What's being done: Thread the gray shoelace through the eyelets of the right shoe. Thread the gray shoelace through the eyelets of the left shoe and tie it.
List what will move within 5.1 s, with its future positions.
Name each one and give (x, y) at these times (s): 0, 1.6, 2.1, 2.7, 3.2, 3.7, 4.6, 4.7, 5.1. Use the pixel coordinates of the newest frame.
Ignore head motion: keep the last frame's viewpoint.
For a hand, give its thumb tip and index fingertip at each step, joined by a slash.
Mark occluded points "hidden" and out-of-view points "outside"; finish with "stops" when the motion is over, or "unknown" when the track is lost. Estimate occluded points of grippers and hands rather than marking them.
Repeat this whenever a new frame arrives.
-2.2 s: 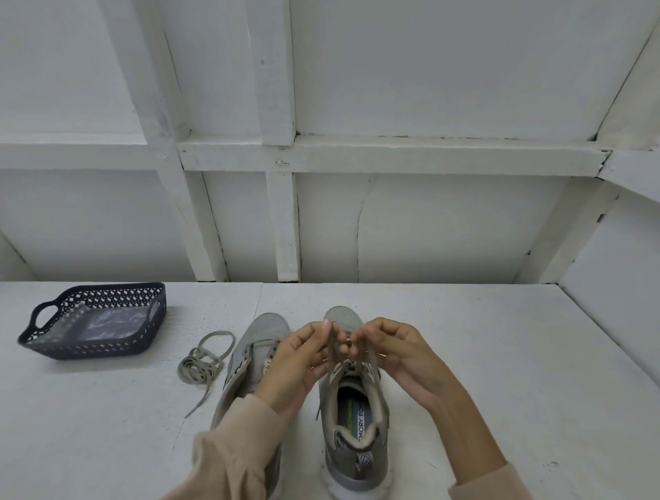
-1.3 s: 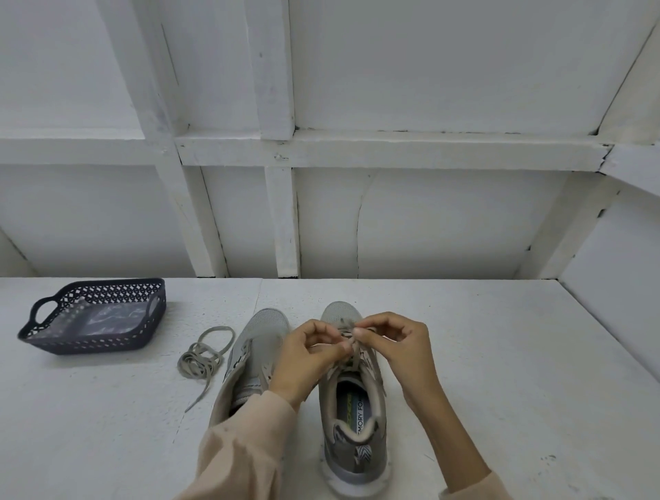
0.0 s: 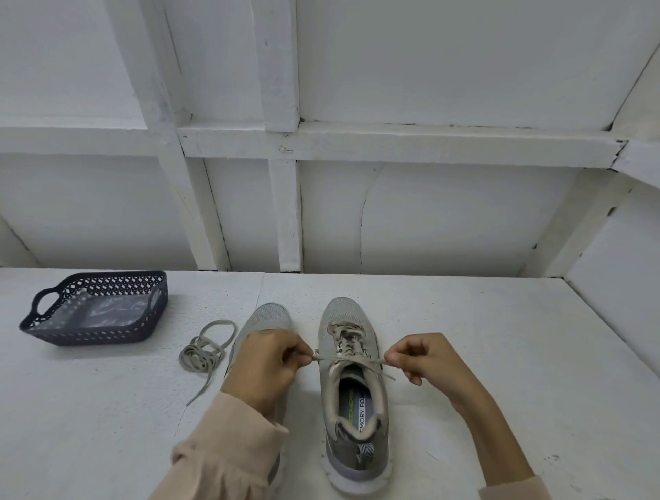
gray shoelace: (351, 355) (244, 330) stops
gray shoelace: (203, 354) (128, 240) (161, 263) (161, 292) (182, 295) (190, 304) (227, 284) (231, 284) (261, 286)
left hand: (307, 360)/(315, 358) outside/(9, 199) unknown
right hand: (389, 358)/(387, 361) (212, 270)/(209, 282) (352, 235)/(350, 237) (271, 241)/(267, 238) (203, 330)/(215, 335) (219, 315)/(225, 300) (263, 257)/(250, 258) (266, 265)/(250, 247) (287, 306)/(286, 311)

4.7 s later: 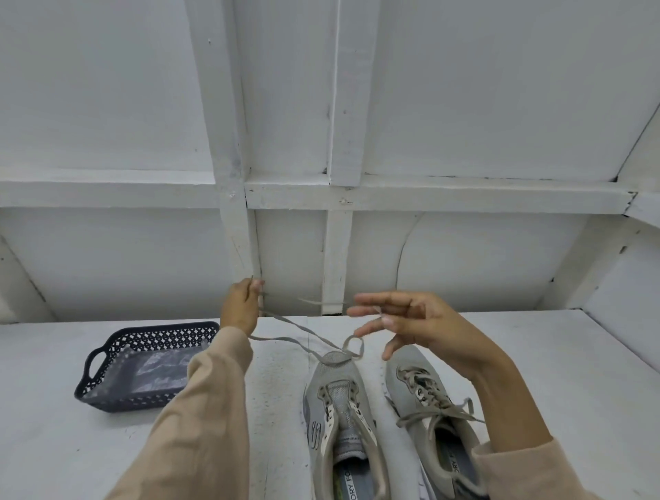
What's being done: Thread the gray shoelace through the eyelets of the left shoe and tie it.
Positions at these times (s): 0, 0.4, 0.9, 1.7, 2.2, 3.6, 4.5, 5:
gray shoelace: (320, 338) (340, 337) stops
left hand: (254, 282)/(264, 287) (304, 338)/(316, 351) (312, 370)/(324, 372) (317, 390)/(314, 388) (313, 386)/(317, 386) (317, 382)/(325, 376) (321, 386)/(329, 382) (322, 373)/(323, 368)
right hand: (379, 323)/(357, 304) (362, 355)/(358, 360) (361, 377)/(365, 377) (364, 375)/(357, 376) (364, 376)/(356, 378) (356, 380)/(353, 382) (354, 378)/(343, 379) (351, 371)/(342, 366)

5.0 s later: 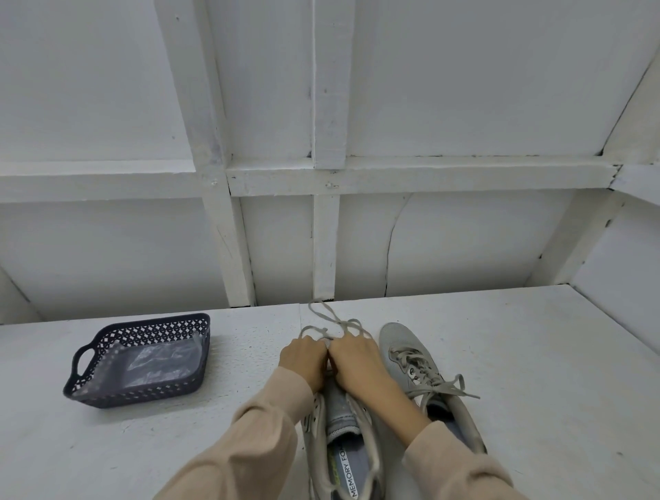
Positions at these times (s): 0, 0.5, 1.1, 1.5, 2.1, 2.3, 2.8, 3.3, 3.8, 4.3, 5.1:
gray shoelace: (336, 324) (335, 325) (335, 327) (336, 326) (336, 327) (336, 327) (324, 324) (326, 324) (326, 323) (331, 327) (329, 302)
left hand: (315, 358)/(316, 354) (302, 377)/(314, 375) (310, 373)/(317, 370) (326, 373)/(318, 363) (318, 378)/(312, 371) (315, 377)/(313, 369) (320, 375)/(325, 367) (334, 369)/(330, 366) (350, 381)/(346, 347) (351, 376)/(349, 362) (351, 366)/(351, 360)
right hand: (344, 355)/(335, 350) (338, 370)/(336, 367) (333, 375)/(325, 374) (326, 376)/(322, 371) (320, 376)/(319, 371) (325, 374)/(325, 375) (340, 362)/(337, 364) (330, 364)/(328, 359) (330, 362)/(324, 361) (325, 289)/(326, 285) (326, 195)/(329, 191)

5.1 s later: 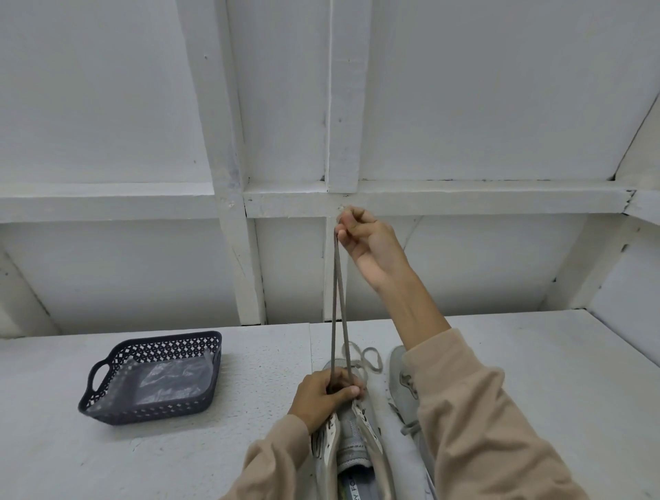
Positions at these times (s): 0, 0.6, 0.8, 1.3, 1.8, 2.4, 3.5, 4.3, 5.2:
gray shoelace: (340, 325) (337, 354) (337, 353) (340, 353) (341, 313) (341, 313) (349, 314) (342, 357) (346, 353)
left hand: (361, 390)/(361, 383) (352, 374)/(356, 380) (356, 374)/(357, 379) (365, 400)/(365, 385) (364, 401)/(360, 382) (364, 404)/(359, 375) (362, 383)/(364, 379) (365, 389)/(366, 382) (350, 342)/(352, 346)
right hand: (340, 219)/(343, 216) (338, 298)/(341, 300) (334, 351)/(359, 375) (321, 327)/(325, 333) (336, 229)/(333, 237) (346, 224)/(336, 231) (330, 242)/(321, 246) (332, 357)/(336, 357) (334, 318)/(342, 322)

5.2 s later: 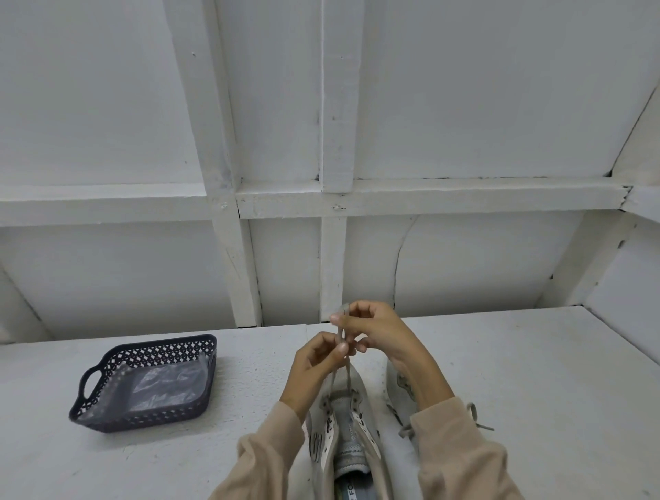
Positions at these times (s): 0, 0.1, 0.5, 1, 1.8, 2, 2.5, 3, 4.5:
gray shoelace: (342, 356) (342, 362) (344, 367) (342, 337) (323, 363) (332, 375) (337, 347) (284, 391) (321, 389)
left hand: (347, 344)/(348, 349) (352, 343)/(353, 341) (327, 340)/(326, 326) (350, 280)/(353, 274) (292, 396)/(289, 402) (268, 387)/(269, 378) (284, 338)/(284, 323) (200, 268)/(201, 255) (310, 348)/(309, 347)
right hand: (330, 321)/(338, 325) (326, 335)/(341, 327) (367, 314)/(369, 290) (344, 251)/(329, 245) (425, 256)/(421, 243) (426, 263)/(437, 241) (293, 387)/(283, 387) (318, 437)/(312, 443) (312, 351)/(308, 349)

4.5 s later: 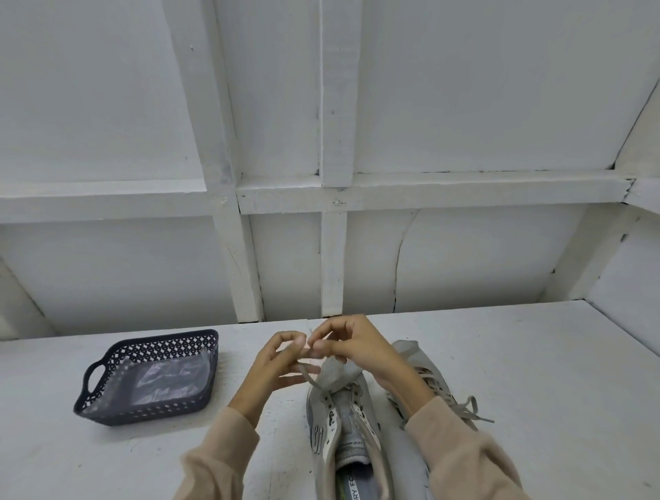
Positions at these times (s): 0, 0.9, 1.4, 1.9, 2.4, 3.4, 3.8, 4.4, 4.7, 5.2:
gray shoelace: (322, 381) (333, 380) (338, 375) (339, 377) (339, 377) (342, 376) (341, 375) (342, 375) (342, 372) (340, 353)
left hand: (311, 341)/(310, 341) (306, 341)/(306, 346) (315, 404)/(319, 403) (323, 401)/(324, 398) (324, 403)/(328, 399) (325, 407)/(330, 401) (326, 401)/(330, 388) (324, 399)/(328, 390) (323, 397)/(334, 393) (330, 390)/(332, 389)
right hand: (313, 345)/(309, 342) (350, 387)/(344, 385) (367, 387)/(362, 389) (366, 390)/(359, 386) (365, 390)/(361, 384) (364, 398)/(362, 385) (357, 390)/(360, 381) (364, 391)/(360, 387) (366, 382)/(355, 381) (361, 377)/(350, 368)

